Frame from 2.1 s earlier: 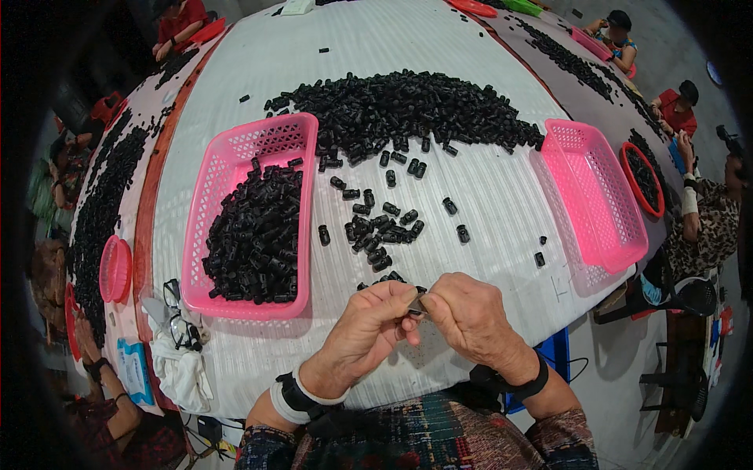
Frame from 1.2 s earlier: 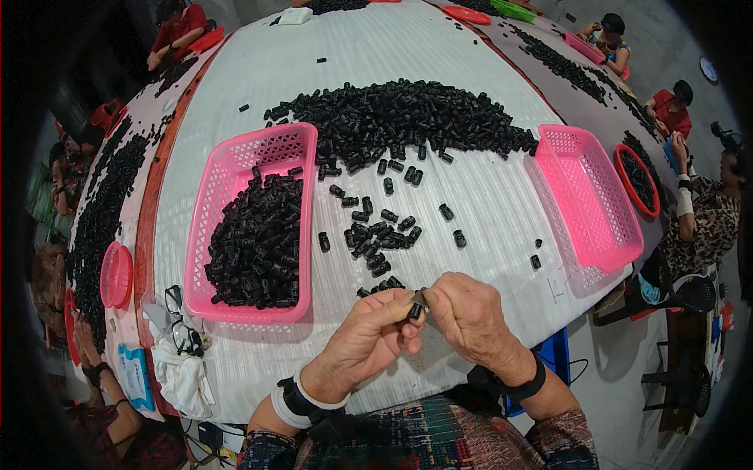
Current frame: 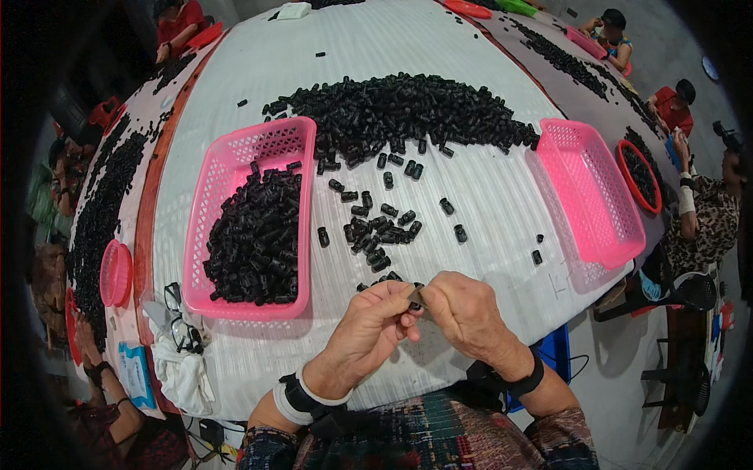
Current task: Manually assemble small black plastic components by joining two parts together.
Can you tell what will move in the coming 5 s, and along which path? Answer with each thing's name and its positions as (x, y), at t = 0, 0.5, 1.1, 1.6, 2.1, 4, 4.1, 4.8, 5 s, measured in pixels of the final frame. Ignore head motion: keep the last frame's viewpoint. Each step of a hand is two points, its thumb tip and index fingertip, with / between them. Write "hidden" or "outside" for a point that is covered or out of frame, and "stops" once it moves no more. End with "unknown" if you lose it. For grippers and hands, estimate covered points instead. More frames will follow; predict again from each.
small black plastic component: (416, 298) (419, 297) (422, 301) (421, 298) (422, 302) (434, 300) (434, 299) hidden hidden
small metal blade with white wrapped handle: (418, 295) (432, 336) (439, 349) (431, 344) (444, 304) (457, 341) (458, 340) (402, 284) (394, 282)
left hand: (407, 290)/(414, 296) (408, 289)/(425, 297) (409, 292)/(425, 303) (406, 294)/(423, 295) (408, 295)/(423, 303) (423, 293)/(438, 311) (423, 293)/(437, 311) (224, 225)/(247, 216) (246, 225)/(268, 217)
right hand: (423, 297)/(435, 297) (422, 321)/(430, 286) (428, 321)/(434, 304) (431, 321)/(434, 293) (444, 305)/(445, 300) (432, 318)/(441, 308) (433, 317)/(440, 310) (416, 297)/(404, 275) (412, 293)/(397, 270)

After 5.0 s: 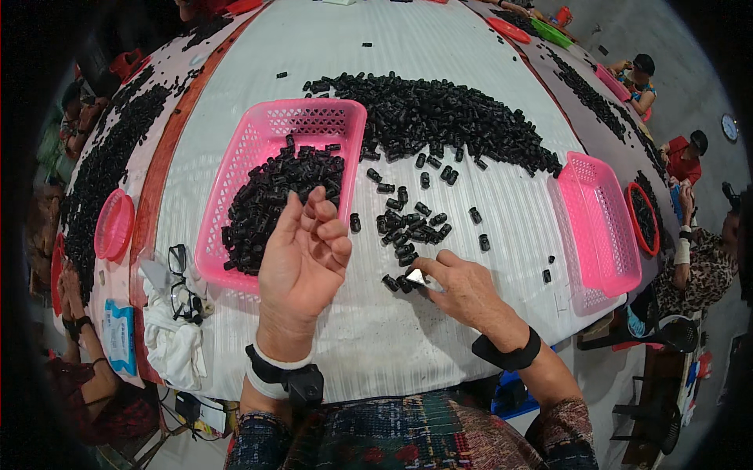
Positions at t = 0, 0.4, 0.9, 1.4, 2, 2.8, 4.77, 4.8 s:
small black plastic component: hidden hidden (456, 283) (451, 294) (445, 277) (449, 291) (453, 307) (453, 307)
small metal blade with white wrapped handle: (416, 277) (421, 277) (485, 294) (492, 302) (486, 295) (470, 339) (458, 297) (457, 297)
left hand: (289, 194)/(316, 190) (341, 208)/(362, 209) (442, 280)/(449, 272) (441, 282)/(448, 281) (435, 278)/(449, 272) (436, 283)/(451, 292) (447, 293)/(455, 301) (446, 292)/(454, 301)
right hand: (431, 290)/(421, 267) (431, 288)/(430, 265) (457, 304)/(457, 271) (458, 311)/(456, 277) (449, 295)/(460, 284) (451, 314)/(465, 288) (464, 295)/(465, 300) (463, 295)/(465, 299)

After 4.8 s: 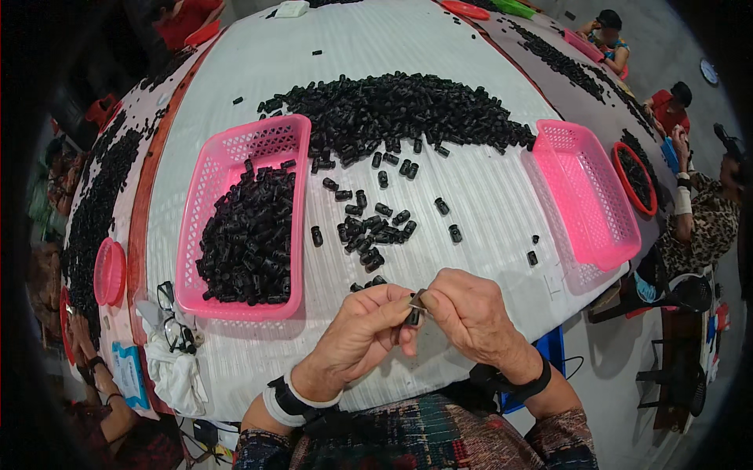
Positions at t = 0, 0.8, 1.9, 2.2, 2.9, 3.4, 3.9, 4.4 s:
small metal blade with white wrapped handle: (419, 301) (421, 296) (475, 307) (441, 337) (444, 356) (429, 304) stops
right hand: (424, 298)/(430, 302) (428, 293)/(430, 298) (442, 316)/(446, 297) (421, 324)/(431, 293) (422, 325)/(431, 315) (439, 299)/(441, 306) (432, 301)/(436, 306) (431, 301)/(439, 309)

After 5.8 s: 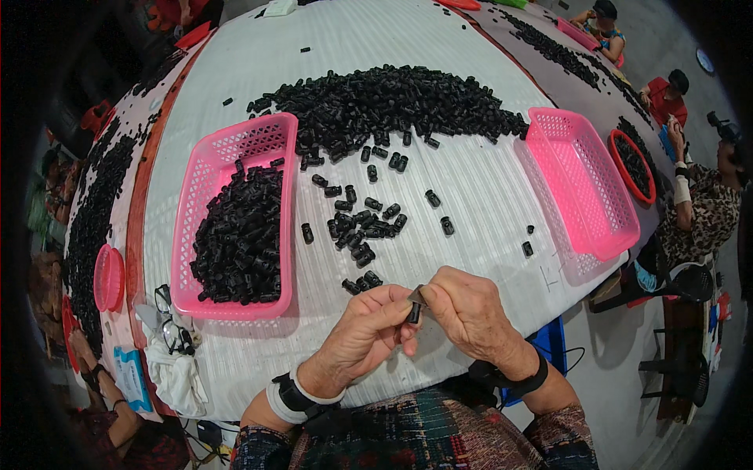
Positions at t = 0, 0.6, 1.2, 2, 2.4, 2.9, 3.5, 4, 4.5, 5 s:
small metal blade with white wrapped handle: hidden (416, 297) (433, 301) (458, 306) (457, 289) (420, 303) (415, 301) (416, 296) (426, 303) (419, 301)

